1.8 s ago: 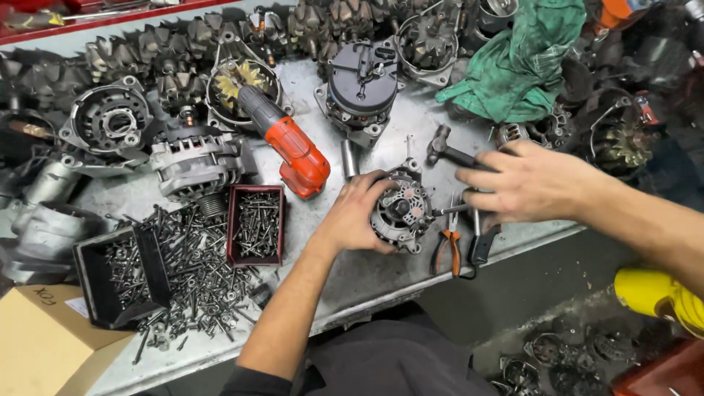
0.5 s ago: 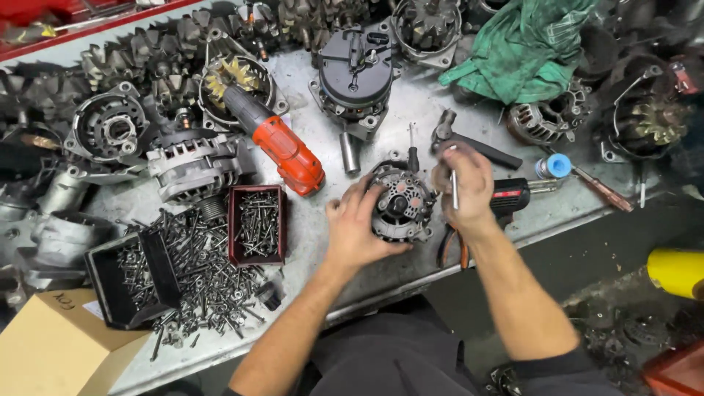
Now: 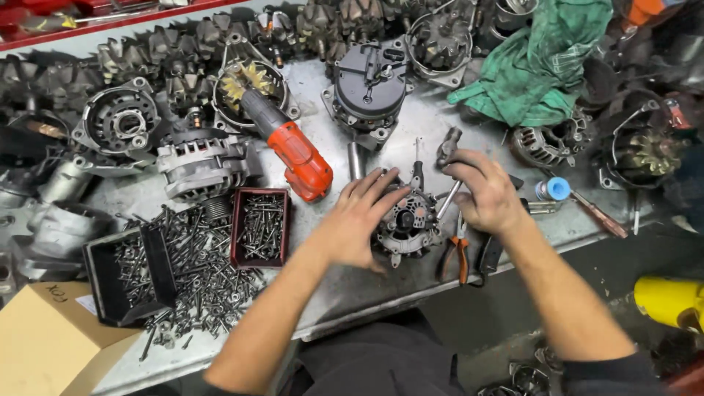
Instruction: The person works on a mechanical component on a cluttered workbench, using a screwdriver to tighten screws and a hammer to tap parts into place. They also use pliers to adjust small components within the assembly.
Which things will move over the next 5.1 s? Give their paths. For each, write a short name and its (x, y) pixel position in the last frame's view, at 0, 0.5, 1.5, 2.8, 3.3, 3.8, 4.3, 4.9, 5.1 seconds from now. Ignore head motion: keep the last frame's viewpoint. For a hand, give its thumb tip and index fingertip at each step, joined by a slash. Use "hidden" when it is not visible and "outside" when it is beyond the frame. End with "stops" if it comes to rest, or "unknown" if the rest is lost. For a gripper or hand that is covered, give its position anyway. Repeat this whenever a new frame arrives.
alternator with exposed perforated rectifier plate: (405, 222) (402, 224) (383, 238) (403, 228) stops
silver T-handle socket wrench: (450, 198) (439, 176) (401, 274) (449, 256) (450, 236) (470, 223) (416, 162) (413, 180) (407, 158)
left hand: (378, 282)/(407, 186) (380, 267)/(401, 190) (390, 304)/(375, 275) (361, 250)/(410, 182) (387, 270)/(404, 198) (413, 270)/(403, 196) (411, 284)/(419, 217) (409, 193)/(399, 181) (413, 192)/(404, 180)
right hand: (448, 192)/(444, 165) (433, 179)/(456, 160) (381, 287)/(384, 253) (439, 283)/(440, 230) (433, 253)/(455, 217) (447, 213)/(478, 211) (390, 164)/(426, 155) (402, 195)/(421, 170) (403, 165)/(422, 166)

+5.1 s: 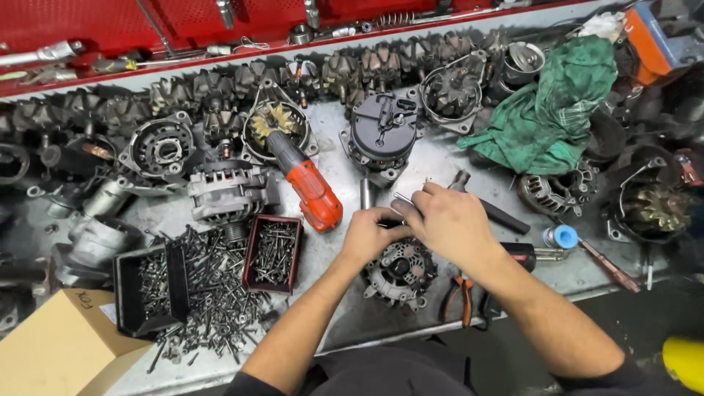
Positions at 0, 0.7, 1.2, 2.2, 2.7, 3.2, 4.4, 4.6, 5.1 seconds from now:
silver T-handle socket wrench: (405, 202) (419, 231) (414, 207) (404, 223) (413, 230) (414, 232) (385, 221) (381, 239) (370, 289)
left hand: (412, 233)/(404, 221) (404, 241)/(406, 232) (411, 232)/(417, 219) (414, 236)/(413, 225) (412, 237)/(417, 224) (404, 231)/(405, 218) (424, 311)/(377, 248) (432, 312)/(376, 252) (363, 294)/(381, 230)
right hand: (401, 208)/(419, 210) (419, 239)/(422, 219) (419, 228)/(417, 180) (422, 232)/(407, 210) (417, 215)/(398, 214) (423, 219)/(424, 210) (378, 211)/(398, 211) (361, 237)/(392, 215) (349, 285)/(365, 268)

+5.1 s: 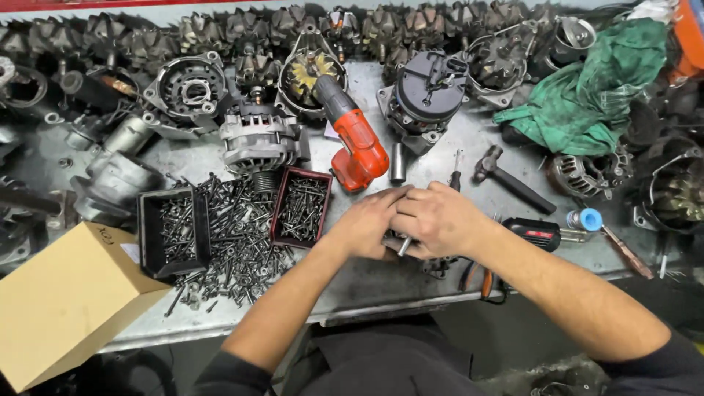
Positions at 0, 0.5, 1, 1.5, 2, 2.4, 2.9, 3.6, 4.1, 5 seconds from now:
alternator with exposed perforated rectifier plate: (421, 236) (422, 236) (417, 231) (430, 233) (434, 234) (428, 237) (437, 238) (423, 232) (424, 241) (422, 230)
silver T-handle socket wrench: (406, 244) (408, 250) (413, 255) (500, 284) (482, 284) (478, 271) (486, 245) (454, 242) (428, 239) (394, 221)
left hand: (387, 255)/(410, 193) (394, 251)/(396, 219) (393, 248)/(394, 215) (393, 262)/(415, 197) (405, 270)/(443, 199) (421, 267)/(453, 198) (404, 289)/(451, 202) (451, 270)/(425, 208) (411, 334)/(392, 298) (407, 272)/(400, 209)
right hand: (386, 239)/(402, 224) (383, 234)/(399, 224) (390, 237)/(405, 230) (466, 248)/(494, 269) (443, 271)/(474, 265) (473, 232)/(485, 254) (476, 255)/(492, 233) (443, 154)/(464, 170) (411, 250)/(419, 222) (393, 221)/(406, 216)

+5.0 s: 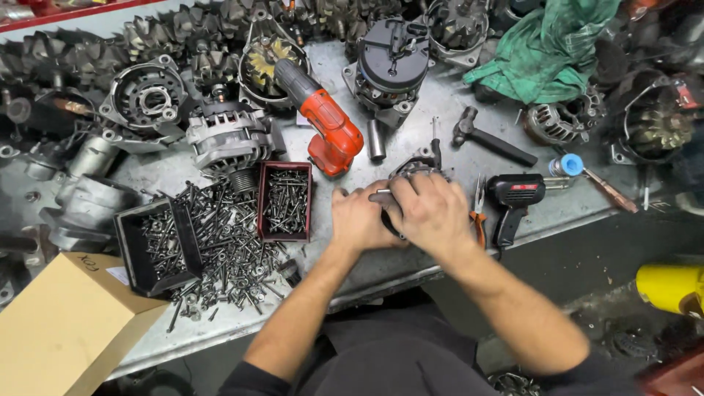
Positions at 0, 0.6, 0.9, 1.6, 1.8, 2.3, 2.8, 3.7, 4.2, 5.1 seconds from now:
alternator with exposed perforated rectifier plate: (416, 198) (425, 210) (427, 203) (425, 200) (426, 203) (427, 202) (417, 197) (413, 195) (412, 195) (405, 188)
silver T-handle socket wrench: (385, 192) (450, 251) (470, 241) (474, 203) (474, 208) (473, 203) (514, 192) (462, 184) (496, 198) (477, 192)
left hand: (407, 243)/(390, 181) (398, 218)/(448, 179) (411, 240)/(442, 166) (440, 233)/(422, 163) (389, 224)/(446, 172) (387, 244)/(446, 175) (354, 225)/(405, 168) (456, 219)/(448, 199) (460, 212)/(460, 203) (463, 210)/(462, 191)
right hand: (384, 193)/(396, 186) (445, 266)/(433, 231) (461, 260)/(458, 223) (465, 204)/(482, 188) (474, 210)/(482, 194) (468, 204)/(489, 198) (511, 159)/(532, 178) (465, 191)/(482, 186) (483, 210)/(479, 200) (473, 204)/(475, 195)

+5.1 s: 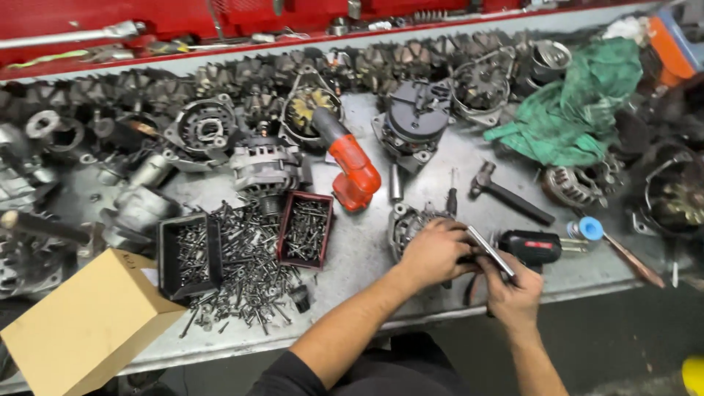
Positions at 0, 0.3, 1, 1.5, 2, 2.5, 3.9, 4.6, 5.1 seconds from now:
alternator with exposed perforated rectifier plate: (420, 240) (421, 245) (439, 257) (440, 259) (440, 253) (437, 256) (442, 250) (442, 258) (446, 264)
silver T-handle socket wrench: (489, 252) (478, 246) (495, 247) (483, 255) (487, 236) (501, 260) (470, 211) (475, 208) (483, 219)
left hand: (475, 268)/(476, 249) (474, 271)/(468, 254) (416, 298)/(464, 237) (412, 294)/(462, 239) (436, 295)/(455, 225) (400, 288)/(453, 229) (444, 287)/(445, 214) (444, 296)/(457, 219) (426, 299)/(458, 238)
right hand: (485, 263)/(488, 254) (524, 276)/(490, 253) (492, 248)/(494, 224) (515, 266)/(485, 264) (486, 237)/(506, 238) (465, 237)/(480, 256) (458, 216)/(488, 197) (481, 199)/(488, 197) (466, 229)/(476, 238)

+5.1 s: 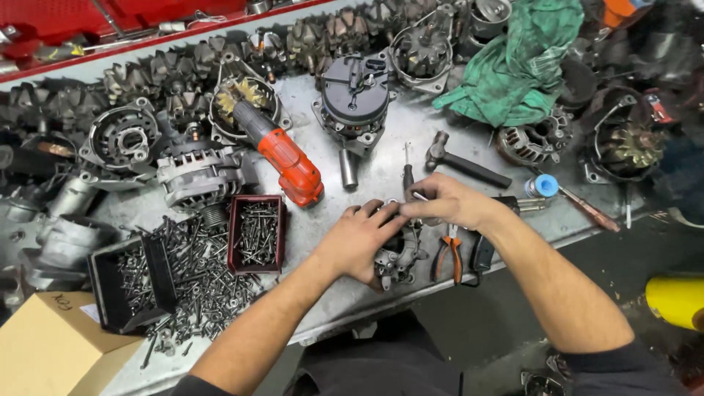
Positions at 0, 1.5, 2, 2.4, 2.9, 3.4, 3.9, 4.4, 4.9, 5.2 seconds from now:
alternator with exposed perforated rectifier plate: (393, 247) (390, 254) (390, 246) (379, 245) (372, 250) (375, 260) (382, 252) (375, 258) (373, 256) (367, 255)
silver T-handle socket wrench: (420, 198) (410, 265) (418, 258) (465, 272) (385, 278) (406, 293) (391, 284) (378, 257) (348, 248) (336, 237)
left hand: (378, 286)/(402, 219) (379, 290)/(405, 214) (384, 277)/(400, 207) (344, 289)/(363, 218) (367, 307)/(355, 242) (342, 285)/(407, 230) (358, 285)/(388, 220) (348, 280)/(374, 209) (356, 288)/(357, 226) (345, 271)/(346, 220)
right hand: (405, 211)/(417, 219) (386, 257)/(415, 289) (404, 228)/(412, 265) (443, 231)/(447, 258) (365, 253)/(376, 288) (365, 251)/(379, 276) (371, 256)/(389, 291) (355, 225)/(369, 256) (302, 216)/(328, 242) (311, 203)/(325, 235)

